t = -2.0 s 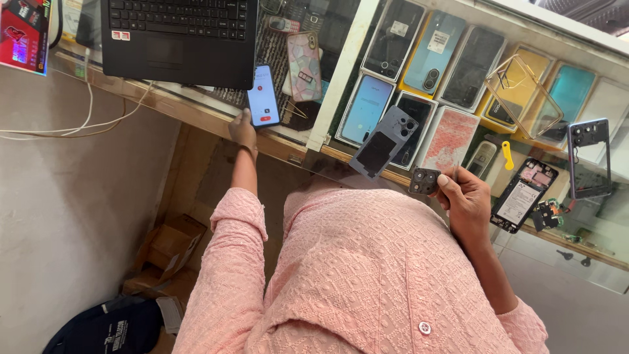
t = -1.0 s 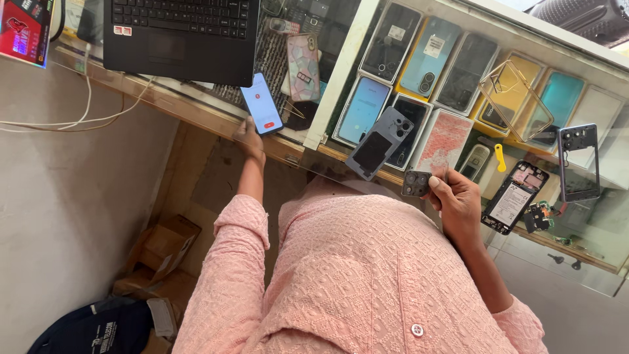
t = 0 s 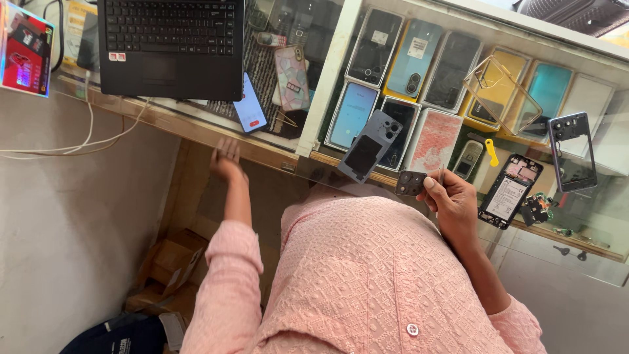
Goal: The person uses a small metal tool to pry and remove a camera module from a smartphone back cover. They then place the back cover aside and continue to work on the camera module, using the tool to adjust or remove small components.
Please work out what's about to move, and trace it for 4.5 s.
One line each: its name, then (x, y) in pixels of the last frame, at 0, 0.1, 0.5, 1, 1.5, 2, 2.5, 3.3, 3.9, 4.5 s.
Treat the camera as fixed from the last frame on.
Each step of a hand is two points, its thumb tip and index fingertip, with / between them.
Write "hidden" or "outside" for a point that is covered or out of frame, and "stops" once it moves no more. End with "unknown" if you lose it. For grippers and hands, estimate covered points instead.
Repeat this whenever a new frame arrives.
small black camera module cover: (411, 183) (411, 182) (406, 176) (424, 182) (441, 161) (443, 154) (408, 155) (418, 155) (419, 158) (419, 163)
thin metal tweezers: (441, 177) (442, 176) (443, 168) (456, 190) (444, 153) (443, 144) (430, 142) (422, 140) (427, 142) (427, 143)
left hand: (212, 138)/(219, 128) (207, 158)/(208, 147) (348, 147)/(366, 142) (435, 185)/(437, 184) (452, 167)/(449, 161) (455, 155)/(450, 153) (420, 147)/(416, 155) (430, 149)/(420, 162) (428, 154)/(416, 165) (429, 154)/(418, 170)
right hand: (429, 179)/(422, 184) (429, 178)/(423, 184) (427, 172)/(419, 176) (443, 178)/(439, 182) (447, 156)/(450, 164) (447, 144)/(453, 153) (428, 146)/(434, 142) (425, 155)/(418, 154) (425, 158)/(421, 159) (439, 142)/(440, 141)

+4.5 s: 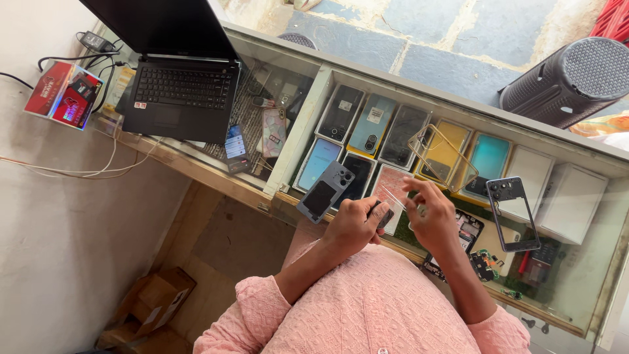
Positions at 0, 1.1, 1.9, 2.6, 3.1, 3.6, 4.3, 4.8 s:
left hand: (388, 206)/(382, 221) (388, 204)/(375, 215) (387, 206)/(375, 216) (387, 212)/(390, 207) (386, 211)/(388, 208) (390, 216)/(390, 216) (384, 215)/(385, 214) (384, 217)/(383, 214)
right hand: (405, 198)/(407, 198) (391, 211)/(385, 208) (390, 217)/(389, 213) (391, 206)/(393, 216) (397, 209)/(394, 215) (397, 212)/(396, 219) (393, 219)/(389, 220) (389, 223)/(394, 221)

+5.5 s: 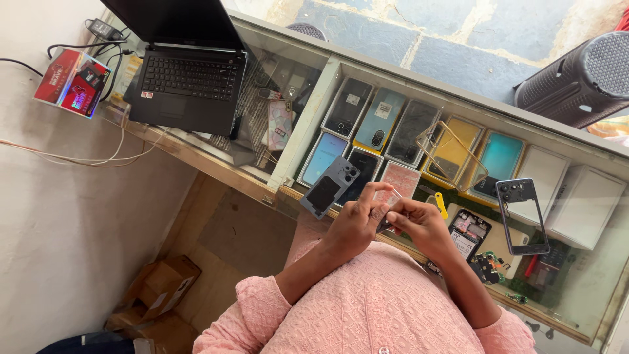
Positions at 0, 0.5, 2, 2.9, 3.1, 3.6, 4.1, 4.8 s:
small black camera module cover: (385, 219) (389, 215) (389, 214) (394, 210) (410, 202) (397, 208) (399, 217) (390, 228)
left hand: (387, 205)/(387, 186) (386, 209)/(391, 200) (392, 200)/(387, 200) (395, 181)/(392, 180) (398, 187)/(399, 172) (398, 198)/(399, 196) (400, 206)/(400, 202) (391, 217)/(392, 216)
right hand: (388, 214)/(388, 220) (396, 210)/(393, 213) (396, 210)/(395, 216) (405, 208)/(403, 212) (422, 201)/(418, 205) (406, 205)/(406, 208) (407, 210)/(407, 216) (396, 218)/(398, 224)

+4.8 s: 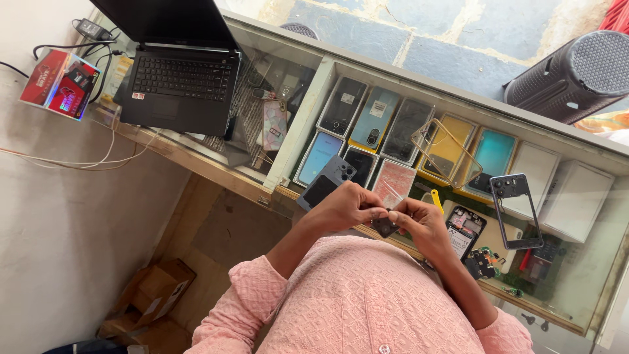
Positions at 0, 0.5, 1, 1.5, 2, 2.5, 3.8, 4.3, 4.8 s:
small black camera module cover: (385, 224) (391, 218) (390, 211) (394, 209) (388, 214) (392, 211) (383, 205) (390, 206) (385, 204)
left hand: (386, 214)/(387, 212) (391, 203)/(386, 205) (386, 186)/(383, 187) (395, 200)/(397, 199) (396, 199)/(395, 199) (385, 208)/(391, 201) (381, 189)/(381, 194) (380, 200)/(387, 195) (385, 187)/(385, 195)
right hand: (391, 214)/(392, 220) (397, 209)/(397, 214) (401, 205)/(399, 211) (404, 204)/(401, 208) (397, 207)/(396, 214) (404, 203)/(400, 209) (389, 209)/(394, 217) (401, 204)/(401, 208) (392, 207)/(399, 213)

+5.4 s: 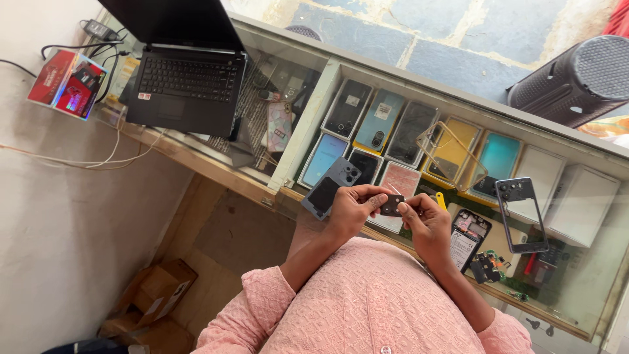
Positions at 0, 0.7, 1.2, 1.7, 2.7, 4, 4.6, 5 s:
small black camera module cover: (391, 205) (392, 202) (403, 196) (392, 202) (392, 204) (398, 201) (397, 199) (390, 204)
right hand: (400, 205)/(400, 209) (395, 207)/(401, 210) (413, 197)/(413, 202) (400, 204)/(404, 210) (400, 207)/(406, 209) (406, 202)/(411, 204) (405, 202)/(409, 206) (394, 209)/(402, 215)

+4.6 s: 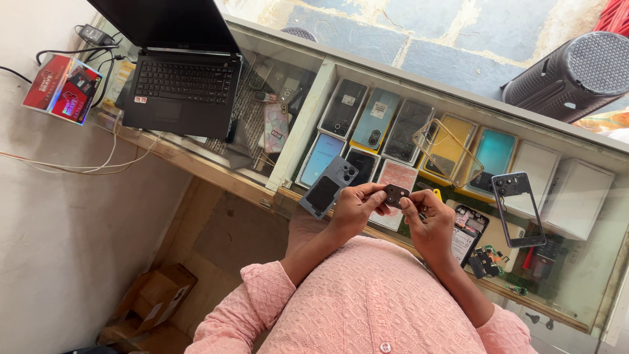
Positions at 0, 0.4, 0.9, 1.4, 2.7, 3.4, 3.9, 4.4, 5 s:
left hand: (385, 194)/(392, 189) (385, 188)/(384, 197) (383, 200)/(389, 193) (382, 193)/(387, 194) (380, 193)/(383, 187) (382, 193)/(385, 191) (383, 198)/(375, 201) (381, 202)/(383, 198) (382, 189)/(383, 201)
right hand: (403, 199)/(408, 203) (392, 206)/(400, 212) (402, 203)/(405, 209) (397, 201)/(402, 208) (397, 202)/(402, 206) (400, 200)/(404, 204) (397, 201)/(402, 204) (408, 197)/(410, 201) (399, 200)/(403, 204)

